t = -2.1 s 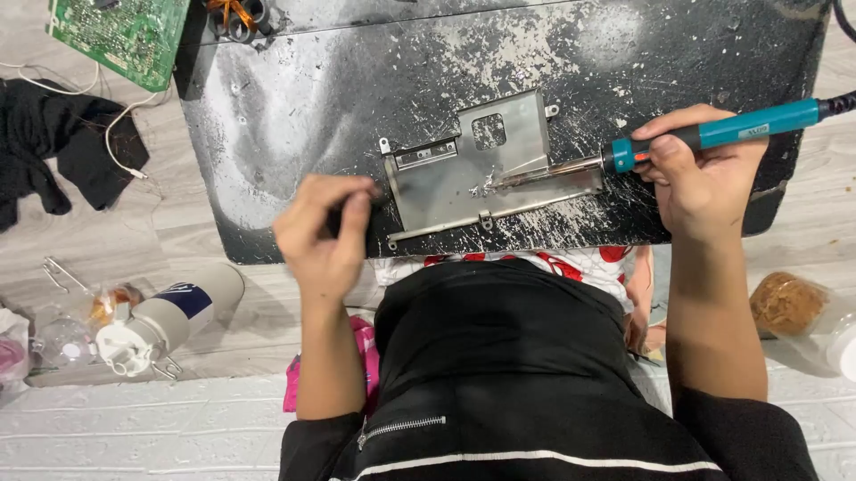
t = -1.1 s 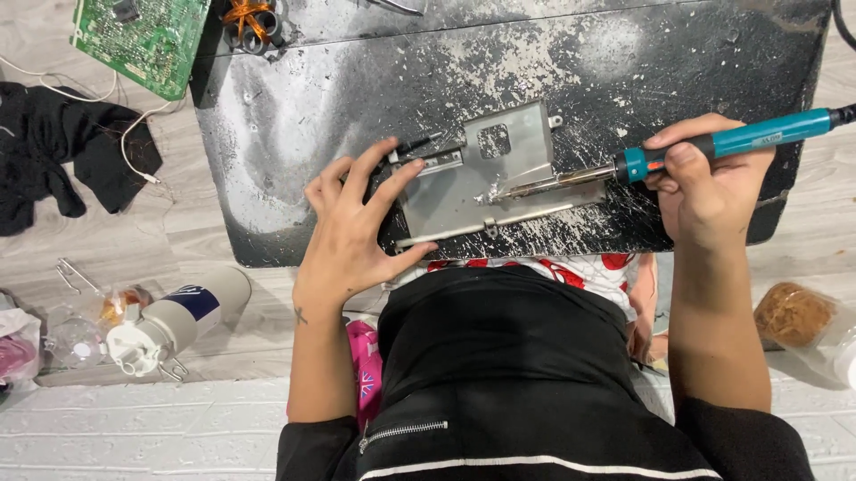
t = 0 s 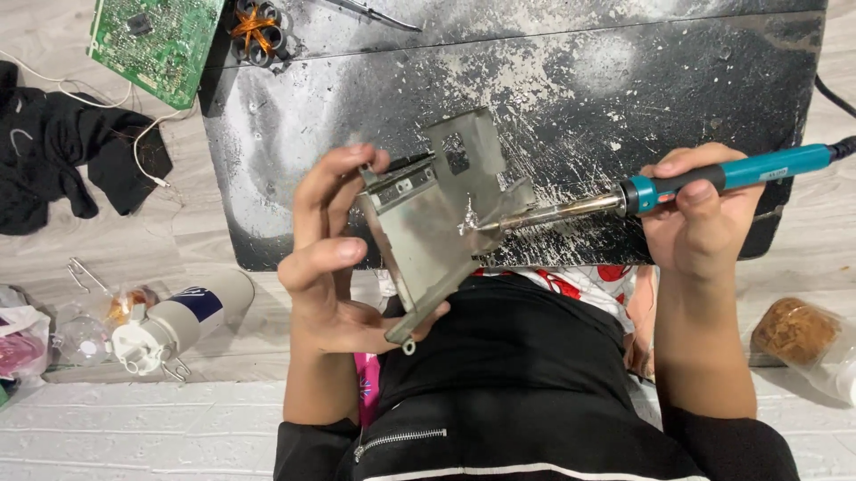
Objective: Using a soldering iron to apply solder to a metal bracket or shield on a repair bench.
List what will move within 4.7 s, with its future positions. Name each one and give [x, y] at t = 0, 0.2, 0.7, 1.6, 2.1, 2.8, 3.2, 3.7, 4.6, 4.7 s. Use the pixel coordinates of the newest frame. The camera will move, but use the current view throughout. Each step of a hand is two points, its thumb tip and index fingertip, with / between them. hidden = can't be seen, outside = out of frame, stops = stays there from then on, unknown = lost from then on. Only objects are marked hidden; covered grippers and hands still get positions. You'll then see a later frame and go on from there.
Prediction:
teal soldering iron: [658, 191] [661, 192] [667, 210] [653, 212] [639, 212] [634, 219] [631, 223] [625, 215] stops
silver metal bracket: [444, 224] [444, 226] [440, 226] [435, 224] [432, 224] [432, 222] [431, 225] stops
left hand: [436, 306]/[355, 248] [449, 312]/[366, 242] [450, 307]/[367, 241] [447, 304]/[354, 241] [447, 310]/[348, 247] [448, 305]/[344, 245] [446, 302]/[341, 253] [454, 312]/[341, 266] stops
right hand: [692, 184]/[667, 177] [692, 191]/[669, 178] [698, 207]/[682, 194] [687, 216]/[668, 199] [675, 207]/[653, 197] [673, 217]/[652, 206] [674, 216]/[653, 209] [665, 209]/[645, 204] stops

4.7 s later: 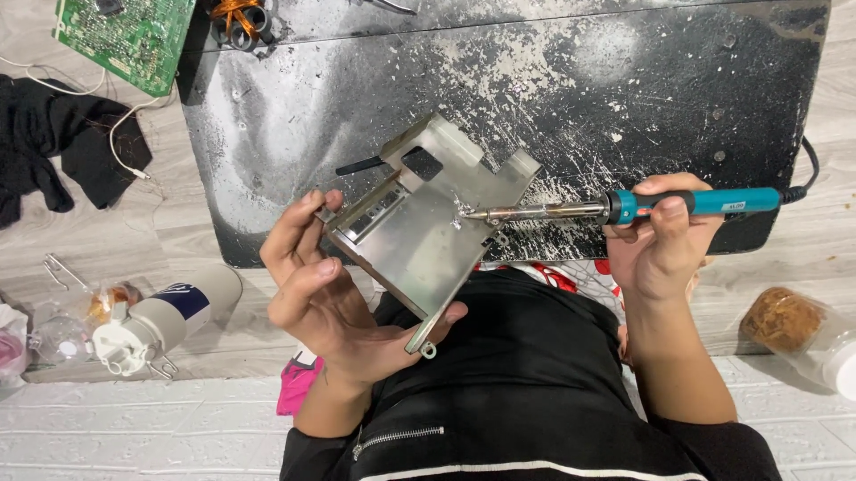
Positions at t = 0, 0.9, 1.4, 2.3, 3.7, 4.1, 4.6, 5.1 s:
teal soldering iron: [626, 207] [624, 208] [625, 208] [665, 179] [659, 166] [660, 165] [647, 170] [648, 174]
left hand: [459, 312]/[333, 267] [461, 311]/[335, 266] [459, 310]/[335, 265] [481, 302]/[347, 284] [481, 304]/[333, 288] stops
right hand: [669, 200]/[645, 194] [668, 203]/[643, 196] [665, 204]/[644, 196] [699, 164]/[675, 168] [686, 150]/[668, 152] [692, 149]/[672, 152] [675, 152]/[655, 155] [678, 157]/[653, 160]

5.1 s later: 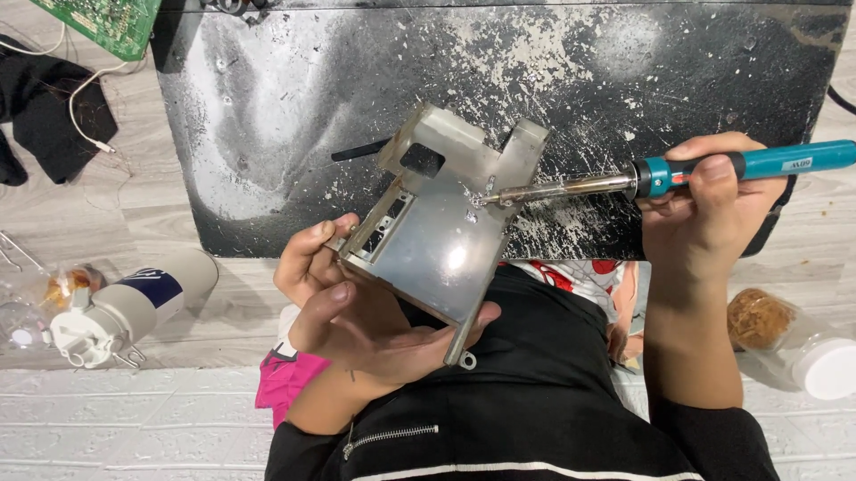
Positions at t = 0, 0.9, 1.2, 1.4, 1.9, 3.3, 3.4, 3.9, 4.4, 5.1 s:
teal soldering iron: [673, 175] [676, 178] [665, 186] [669, 193] [669, 199] [667, 199] [666, 199] [665, 198] [676, 194] [682, 197]
right hand: [712, 160]/[677, 160] [719, 164]/[687, 160] [696, 173]/[681, 172] [704, 182]/[686, 183] [702, 186]/[684, 182] [703, 190]/[686, 182] [702, 189]/[685, 182] [704, 190]/[684, 182] [720, 184]/[700, 178] [729, 182]/[704, 182]

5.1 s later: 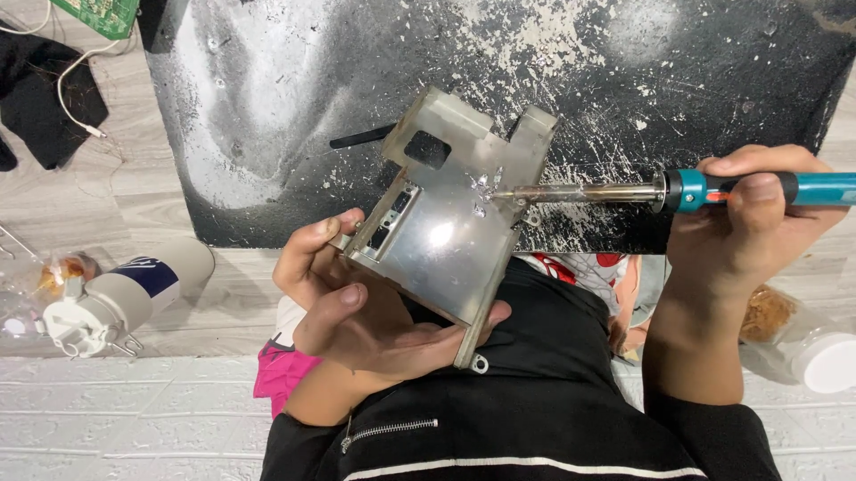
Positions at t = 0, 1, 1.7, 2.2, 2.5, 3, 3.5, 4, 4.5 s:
teal soldering iron: [702, 190] [696, 180] [699, 174] [690, 151] [678, 162] [662, 163] [666, 165] [658, 167] [650, 166]
silver metal bracket: [452, 218] [450, 217] [451, 217] [441, 203] stops
left hand: [499, 311]/[352, 294] [497, 313]/[353, 294] [500, 317]/[357, 295] [463, 312]/[344, 284] [460, 313]/[340, 282] [453, 309]/[335, 274] [458, 312]/[333, 274] [458, 312]/[333, 275] [458, 316]/[338, 280]
right hand: [755, 174]/[725, 174] [745, 163]/[721, 165] [752, 158]/[718, 157] [731, 128]/[698, 137] [714, 139]/[683, 145] [697, 141]/[668, 148] [704, 141]/[670, 150] [695, 144]/[667, 153] [690, 138]/[658, 150]

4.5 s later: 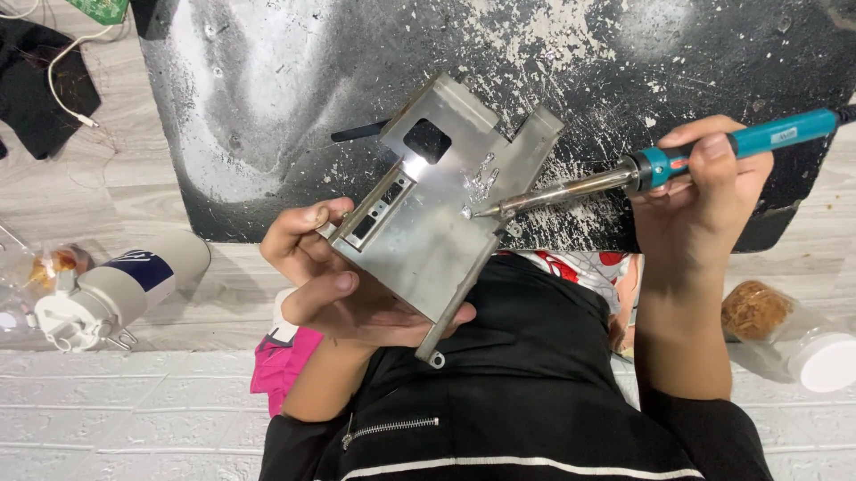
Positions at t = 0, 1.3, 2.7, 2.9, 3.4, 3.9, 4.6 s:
teal soldering iron: [661, 164] [645, 158] [644, 158] [644, 158] [643, 157] [644, 155] [651, 156]
right hand: [704, 137]/[670, 148] [686, 124]/[648, 140] [687, 124]/[649, 140] [685, 123]/[649, 140] [684, 125]/[650, 140] [685, 125]/[649, 139] [697, 127]/[661, 139]

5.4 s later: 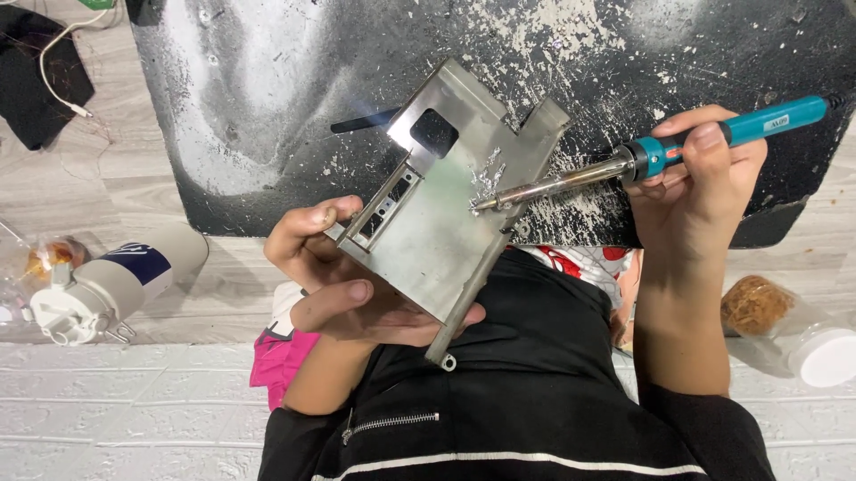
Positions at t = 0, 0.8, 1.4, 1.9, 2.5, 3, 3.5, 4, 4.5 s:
teal soldering iron: [654, 155] [656, 155] [661, 150] [658, 157] [658, 156] [659, 153] [659, 152] [664, 152] [671, 150]
right hand: [699, 127]/[663, 134] [702, 127]/[661, 137] [707, 124]/[670, 135] [702, 129]/[666, 139] [702, 129]/[667, 138] [703, 125]/[666, 134] [703, 122]/[667, 134] [713, 121]/[676, 136] [722, 123]/[683, 131]

